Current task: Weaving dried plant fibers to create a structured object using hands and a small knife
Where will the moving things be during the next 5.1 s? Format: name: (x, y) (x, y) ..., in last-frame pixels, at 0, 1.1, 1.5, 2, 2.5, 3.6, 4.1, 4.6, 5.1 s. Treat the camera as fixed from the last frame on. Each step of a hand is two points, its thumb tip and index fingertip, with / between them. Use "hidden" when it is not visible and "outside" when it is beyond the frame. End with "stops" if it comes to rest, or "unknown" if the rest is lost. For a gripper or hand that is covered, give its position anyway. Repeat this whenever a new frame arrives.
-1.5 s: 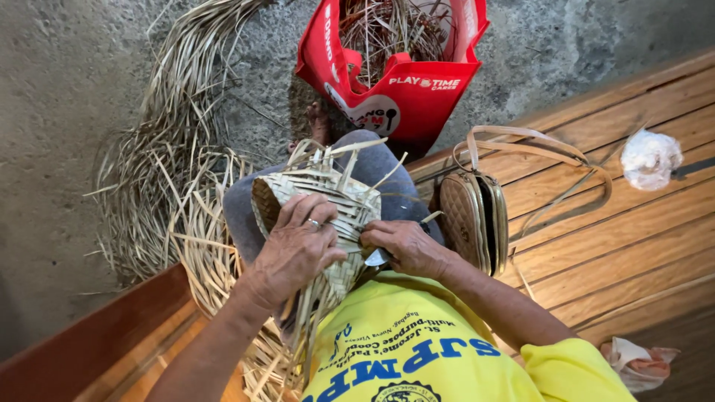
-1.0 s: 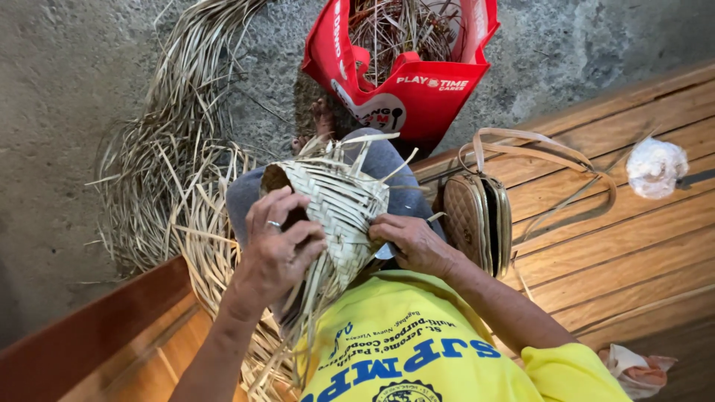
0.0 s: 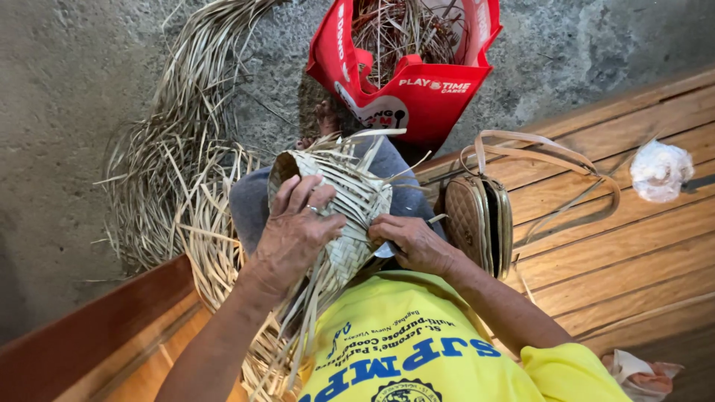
partly woven palm-leaf basket: (335, 203) (330, 214) (329, 212) (331, 214) (330, 221) (326, 215) (332, 216) (331, 214) (324, 218)
small knife: (385, 250) (392, 269) (397, 274) (424, 273) (393, 256) (389, 256) (393, 251) (394, 245) (407, 204)
left hand: (341, 231)/(340, 222) (332, 248)/(307, 209) (323, 244)/(296, 209) (342, 251)/(316, 207) (350, 267)/(353, 264) (344, 237)/(338, 257) (323, 264)/(329, 246) (311, 260)/(320, 259) (335, 248)/(332, 252)
right hand: (383, 243)/(369, 238) (382, 280)/(370, 249) (384, 271)/(375, 253) (411, 268)/(404, 268) (372, 266)/(379, 271) (374, 253)/(372, 253) (377, 257)/(379, 257) (377, 254)/(380, 254) (411, 216)/(409, 193)

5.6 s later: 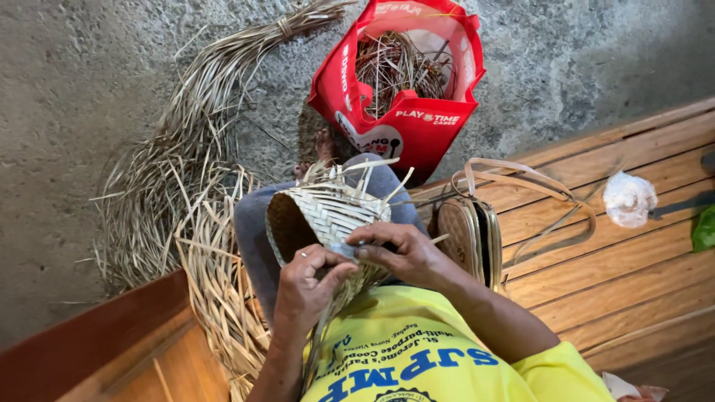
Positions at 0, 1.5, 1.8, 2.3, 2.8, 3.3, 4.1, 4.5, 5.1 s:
small knife: (351, 252) (394, 226) (373, 255) (377, 261) (380, 268) (443, 189) (375, 242) (373, 242) (409, 232)
left hand: (355, 271)/(346, 265) (355, 262)/(359, 261) (354, 264)/(357, 258) (355, 266)/(358, 263) (354, 268)/(357, 268) (334, 259)/(335, 262) (345, 267)/(346, 259) (345, 266)/(342, 256) (325, 246)/(325, 246)
right hand: (359, 256)/(350, 244) (408, 254)/(392, 220) (380, 264)/(372, 252) (388, 262)/(379, 252) (389, 271)/(379, 259) (452, 197)/(444, 179) (385, 247)/(377, 239) (383, 248)/(375, 240) (423, 245)/(411, 225)

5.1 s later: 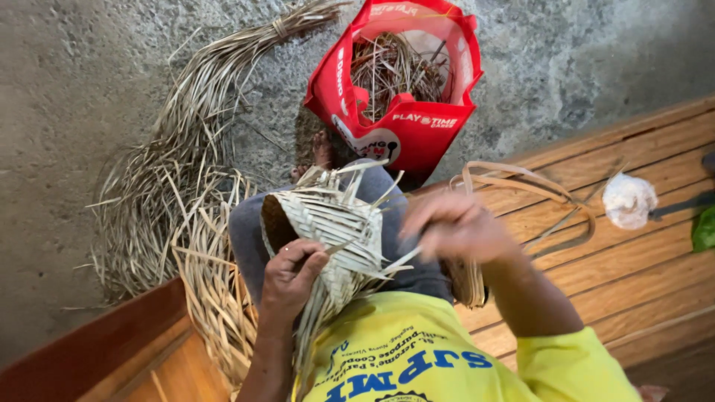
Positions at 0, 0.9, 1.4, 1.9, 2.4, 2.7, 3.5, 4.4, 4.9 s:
small knife: (408, 242) (379, 278) (381, 275) (381, 274) (377, 277) (381, 284) (377, 269) (400, 265) (427, 261)
left hand: (323, 255)/(324, 255) (305, 299)/(304, 303) (318, 292)/(312, 294) (319, 285)/(311, 286) (335, 272)/(325, 278) (335, 264)/(334, 265) (354, 264)/(352, 277) (341, 263)/(346, 275) (329, 266)/(331, 275)
right hand: (422, 256)/(410, 235) (380, 286)/(382, 283) (371, 285)/(381, 282) (373, 285)/(381, 280) (368, 289)/(375, 282) (381, 295)/(378, 280) (365, 278)/(375, 276) (377, 266)/(383, 272) (412, 264)/(415, 264)

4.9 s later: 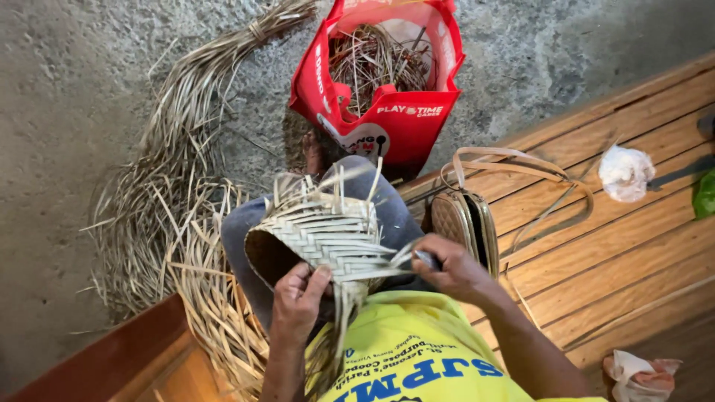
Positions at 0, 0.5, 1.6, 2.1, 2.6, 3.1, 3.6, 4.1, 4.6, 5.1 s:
small knife: (426, 260) (359, 285) (370, 262) (373, 281) (369, 281) (367, 275) (361, 274) stops
left hand: (325, 274)/(329, 283) (331, 293)/(330, 290) (318, 275)/(331, 276) (318, 280)/(319, 265) (319, 285)/(316, 272) (325, 282)/(299, 266) (323, 308)/(329, 292) (314, 280)/(302, 283) stops
right hand: (410, 265)/(414, 263) (358, 295)/(356, 280) (377, 271)/(365, 250) (363, 285)/(356, 272) (359, 283)/(354, 273) (351, 286)/(357, 271) (349, 287)/(356, 274) (345, 285)/(350, 272) stops

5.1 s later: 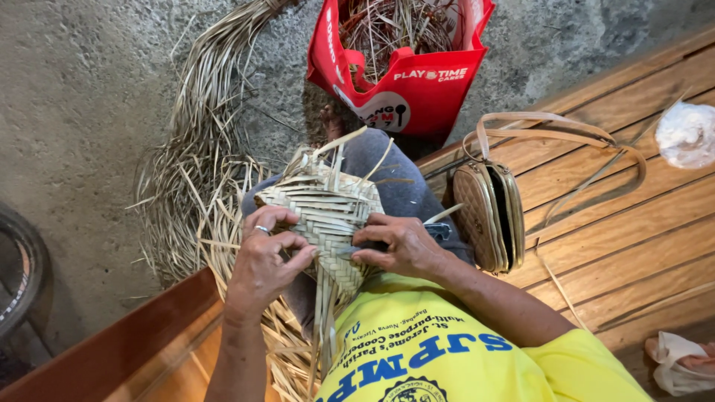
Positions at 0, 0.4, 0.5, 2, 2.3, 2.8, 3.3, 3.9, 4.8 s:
small knife: (364, 248) (363, 255) (362, 256) (365, 241) (371, 241) (374, 240) (370, 251) (371, 245) (403, 261)
left hand: (317, 250)/(306, 251) (316, 250)/(306, 251) (316, 250)/(306, 252) (329, 243)/(318, 234) (327, 237)/(316, 234) (326, 239)/(306, 210) (336, 236)/(340, 234) (342, 245)/(341, 242) (332, 252)/(329, 254)
right hand: (355, 258)/(353, 245) (360, 262)/(354, 245) (355, 262)/(354, 247) (362, 252)/(359, 236) (362, 259)/(359, 234) (366, 252)/(369, 239) (372, 246)/(352, 232) (343, 250)/(339, 244) (404, 265)/(391, 258)

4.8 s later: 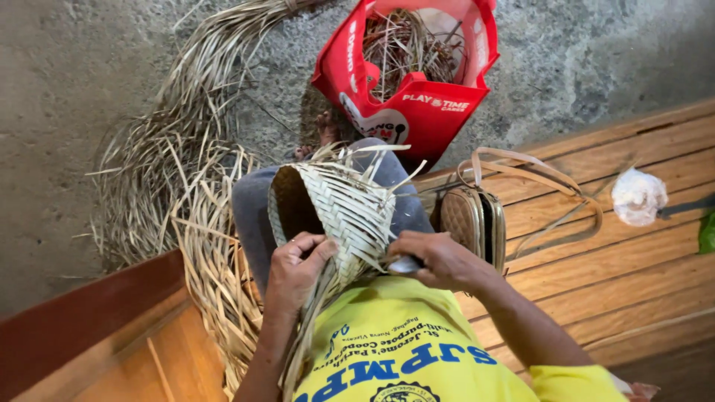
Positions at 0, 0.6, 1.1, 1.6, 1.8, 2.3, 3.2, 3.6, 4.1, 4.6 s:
partly woven palm-leaf basket: (333, 213) (335, 213) (331, 216) (328, 216) (341, 212) (344, 215) (354, 209) stops
small knife: (404, 265) (387, 254) (388, 257) (426, 250) (440, 247) (405, 226) (381, 223) (379, 232) (426, 227) (433, 226)
left hand: (338, 246)/(334, 248) (327, 246)/(337, 239) (342, 244)/(347, 238) (341, 232)/(346, 228) (348, 232)/(353, 232) (382, 251)/(376, 243) (384, 247)/(380, 237) (381, 248)/(388, 231) (370, 246)/(372, 240) (396, 257)/(399, 249)
right hand: (404, 269)/(393, 260) (374, 262)/(380, 253) (382, 264)/(379, 255) (401, 253)/(397, 244) (464, 212)/(433, 213) (393, 269)/(399, 213) (378, 248)/(380, 229) (383, 249)/(376, 237) (431, 242)/(430, 242) (438, 241)/(432, 237)

